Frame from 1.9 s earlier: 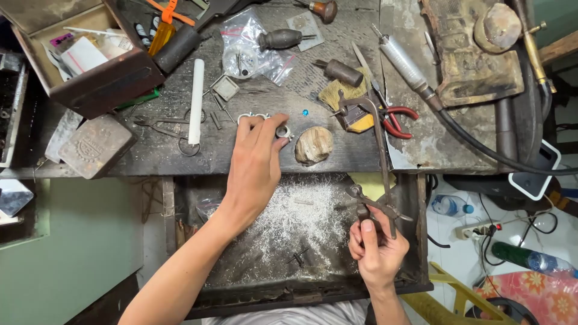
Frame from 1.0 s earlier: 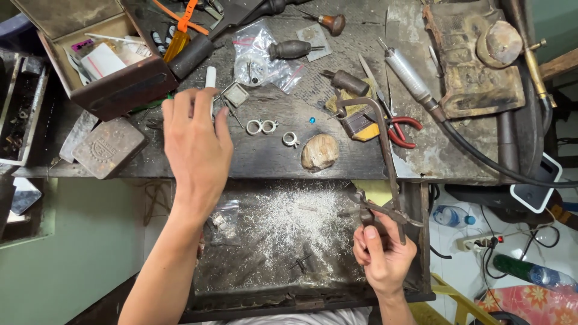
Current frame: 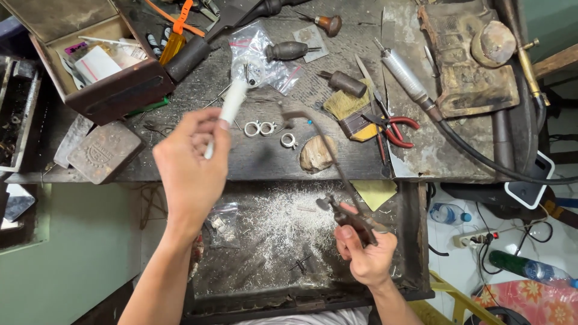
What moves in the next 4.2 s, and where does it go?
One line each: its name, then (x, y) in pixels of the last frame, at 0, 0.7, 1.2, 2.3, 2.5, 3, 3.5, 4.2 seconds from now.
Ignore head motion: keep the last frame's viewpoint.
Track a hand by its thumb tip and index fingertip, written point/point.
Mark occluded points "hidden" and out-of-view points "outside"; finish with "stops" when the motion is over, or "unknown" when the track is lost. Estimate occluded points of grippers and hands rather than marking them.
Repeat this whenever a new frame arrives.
jeweler's saw: (346, 182) (368, 172) (339, 175) (351, 163) (352, 161) (341, 161) (300, 197) (295, 185)
white candle: (227, 116) (192, 101) stops
silver ring: (288, 141) (297, 148) (306, 160) stops
left hand: (225, 124)/(223, 114) (292, 147)/(299, 137) (310, 164)/(312, 157) (303, 161)/(305, 162) (302, 163)/(306, 162) (304, 161)/(305, 161) (308, 168)/(306, 159) (311, 165)/(306, 158)
right hand: (347, 232)/(343, 209) (355, 223)/(355, 200) (348, 219)/(350, 197) (342, 216)/(335, 194) (343, 215)/(336, 192) (336, 219)/(334, 195) (332, 237)/(335, 217) (327, 220)/(329, 198)

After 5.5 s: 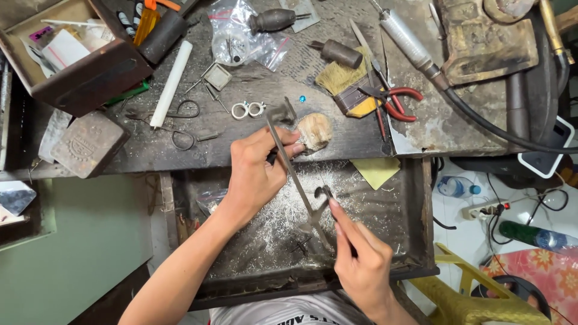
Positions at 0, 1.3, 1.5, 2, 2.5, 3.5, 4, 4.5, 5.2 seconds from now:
jeweler's saw: (297, 183) (291, 166) (287, 152) (290, 151) (296, 179) (297, 148) (296, 149) (305, 174) (301, 189)
left hand: (301, 145)/(296, 140) (294, 148)/(297, 140) (284, 149)/(294, 151) (287, 144)/(298, 144) (303, 146)/(297, 140) (285, 143)/(286, 156) (286, 144)/(288, 157) (284, 147)/(296, 148) (292, 146)/(296, 142)
right hand: (337, 228)/(335, 205) (328, 206)/(327, 183) (325, 198)/(323, 175) (326, 200)/(323, 176) (335, 220)/(331, 195) (330, 201)/(325, 176) (331, 207)/(328, 182) (338, 221)/(335, 195) (338, 230)/(337, 204)

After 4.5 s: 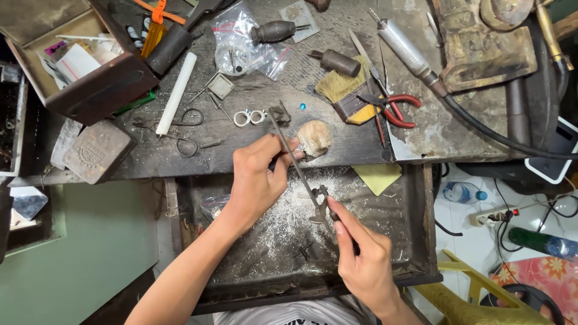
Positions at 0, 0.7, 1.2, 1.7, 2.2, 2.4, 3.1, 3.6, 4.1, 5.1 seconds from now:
jeweler's saw: (304, 180) (301, 195) (289, 171) (293, 182) (296, 192) (286, 172) (288, 169) (320, 148) (321, 149) (333, 147)
left hand: (284, 153)/(295, 154) (291, 153)/(295, 149) (288, 153)/(296, 149) (303, 154)/(297, 145) (300, 153)/(297, 145) (303, 155)/(297, 144) (291, 152)/(297, 144) (296, 152)/(300, 146) (293, 152)/(298, 149) (291, 151)/(296, 150)
right hand: (338, 227)/(334, 201) (338, 235)/(337, 209) (328, 214)/(325, 189) (330, 224)/(328, 198) (336, 234)/(335, 208) (328, 215)/(325, 189) (329, 211)/(328, 187) (333, 208)/(325, 186) stops

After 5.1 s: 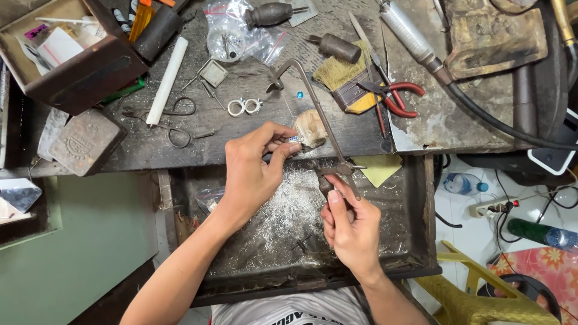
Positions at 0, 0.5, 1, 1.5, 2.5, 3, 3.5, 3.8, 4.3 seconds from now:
jeweler's saw: (331, 137) (347, 165) (348, 159) (285, 174) (283, 178) (279, 169) (287, 177) (290, 172) (318, 152)
right hand: (332, 198)/(326, 177) (347, 226)/(340, 206) (350, 215)/(342, 202) (334, 203)/(338, 185) (330, 211)/(332, 191) (326, 206)/(328, 185) (330, 211)/(333, 191) (333, 209)/(334, 187) (336, 206)/(331, 188)

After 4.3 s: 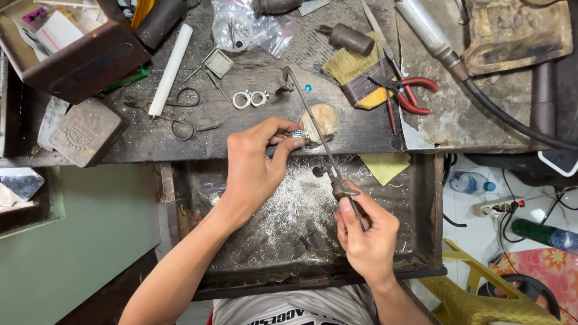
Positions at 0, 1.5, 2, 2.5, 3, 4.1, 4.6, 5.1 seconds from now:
jeweler's saw: (326, 148) (410, 148) (415, 146) (414, 146) (426, 149) (355, 161) (381, 162) (397, 151)
white candle: (171, 70) (171, 70) (171, 70) (171, 70) (169, 71) (290, 166) (212, 84) (164, 81)
silver ring: (298, 134) (290, 133) (285, 132) (276, 123) stops
left hand: (297, 137)/(298, 132) (291, 142)/(289, 127) (292, 139)/(279, 137) (231, 110)/(227, 97) (174, 111)/(174, 92) (280, 185)/(270, 198) (211, 121)/(209, 119) (280, 138)/(289, 107)
right hand: (343, 204)/(338, 186) (373, 209)/(369, 189) (373, 210)/(376, 183) (368, 216)/(374, 186) (364, 215)/(370, 188) (337, 222)/(341, 198) (348, 221)/(349, 200) (352, 219)/(357, 193)

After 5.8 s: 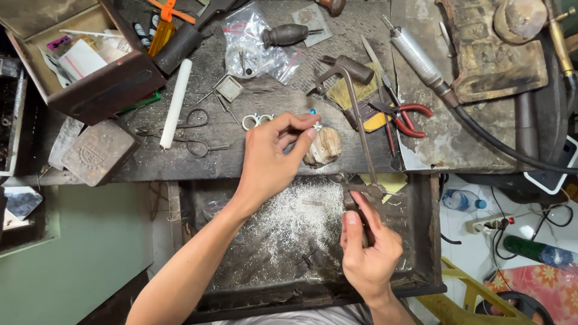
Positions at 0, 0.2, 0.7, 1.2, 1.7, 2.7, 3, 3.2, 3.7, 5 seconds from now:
jeweler's saw: (367, 153) (358, 148) (363, 147) (368, 155) (367, 139) (365, 139) (366, 150) (367, 160) (365, 142) (367, 162)
left hand: (313, 132)/(315, 133) (304, 135)/(313, 132) (308, 132)/(309, 138) (307, 133)/(306, 140) stops
right hand: (349, 217)/(354, 196) (343, 214)/(345, 192) (338, 216)/(342, 191) (341, 224)/(347, 198) (338, 207)/(342, 181) (330, 204)/(337, 174) (332, 219)/(341, 189) (332, 229)/(339, 195) (332, 211)/(338, 181) (335, 233)/(341, 201)

